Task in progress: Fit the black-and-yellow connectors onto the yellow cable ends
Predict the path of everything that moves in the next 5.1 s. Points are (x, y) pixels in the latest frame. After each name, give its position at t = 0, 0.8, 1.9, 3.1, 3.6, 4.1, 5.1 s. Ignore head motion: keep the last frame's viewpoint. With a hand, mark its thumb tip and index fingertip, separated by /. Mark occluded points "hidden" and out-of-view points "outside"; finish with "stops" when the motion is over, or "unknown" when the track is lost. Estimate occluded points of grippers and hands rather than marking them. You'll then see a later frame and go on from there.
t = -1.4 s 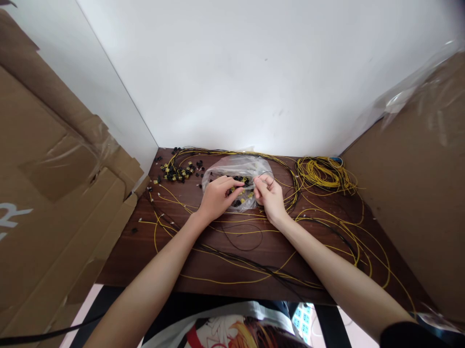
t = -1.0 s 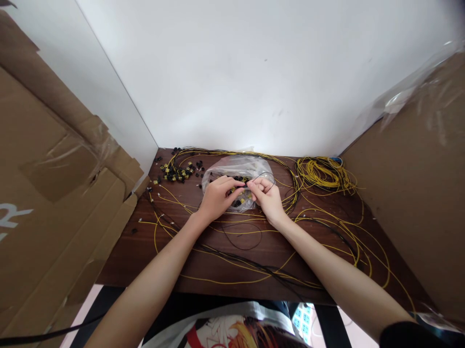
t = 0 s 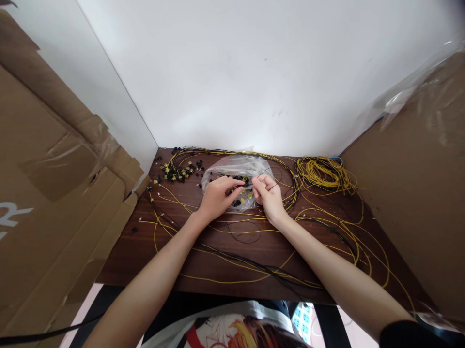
left hand: (243, 189)/(245, 185) (244, 186)/(246, 184) (239, 184)/(241, 182) (241, 184)/(240, 182) (239, 184)/(241, 181) (236, 181)/(238, 177) (240, 183)/(241, 181)
right hand: (253, 179)/(254, 184) (257, 177)/(258, 183) (248, 183)/(251, 188) (246, 185)/(250, 191) (247, 185)/(250, 190) (248, 183)/(248, 184) (251, 183)/(250, 187)

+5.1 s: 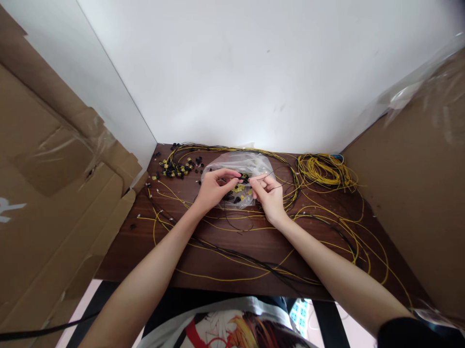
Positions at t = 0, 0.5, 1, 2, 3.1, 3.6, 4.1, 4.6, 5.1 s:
right hand: (251, 179)/(250, 183) (248, 180)/(249, 183) (254, 178)/(255, 182) (252, 179)/(251, 183) (253, 178)/(252, 180) (252, 179)/(252, 179) (256, 176)/(256, 177) (258, 175)/(258, 178) (252, 178)/(251, 181)

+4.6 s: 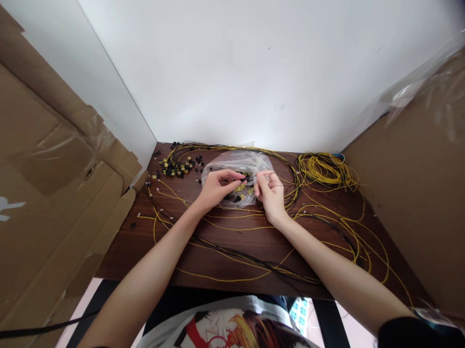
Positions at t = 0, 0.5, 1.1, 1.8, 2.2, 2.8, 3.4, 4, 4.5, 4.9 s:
right hand: (258, 174)/(259, 177) (252, 177)/(252, 180) (251, 177)/(250, 179) (252, 177)/(251, 179) (257, 175)/(258, 176) (255, 175)/(256, 178) (249, 178)/(250, 179) (247, 178)/(250, 181) (247, 179)/(250, 182) (251, 177)/(252, 180)

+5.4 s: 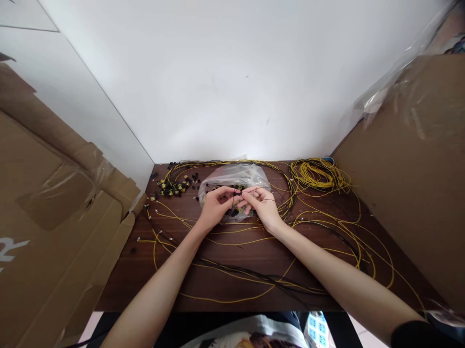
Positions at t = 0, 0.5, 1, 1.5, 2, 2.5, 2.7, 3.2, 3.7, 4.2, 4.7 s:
left hand: (242, 198)/(240, 193) (242, 198)/(240, 194) (242, 198)/(239, 194) (243, 198)/(240, 194) (243, 198)/(241, 195) (243, 198)/(241, 194) (244, 198)/(241, 195) (242, 198)/(240, 198) (236, 190)/(240, 188) (242, 198)/(241, 193) (242, 198)/(241, 195)

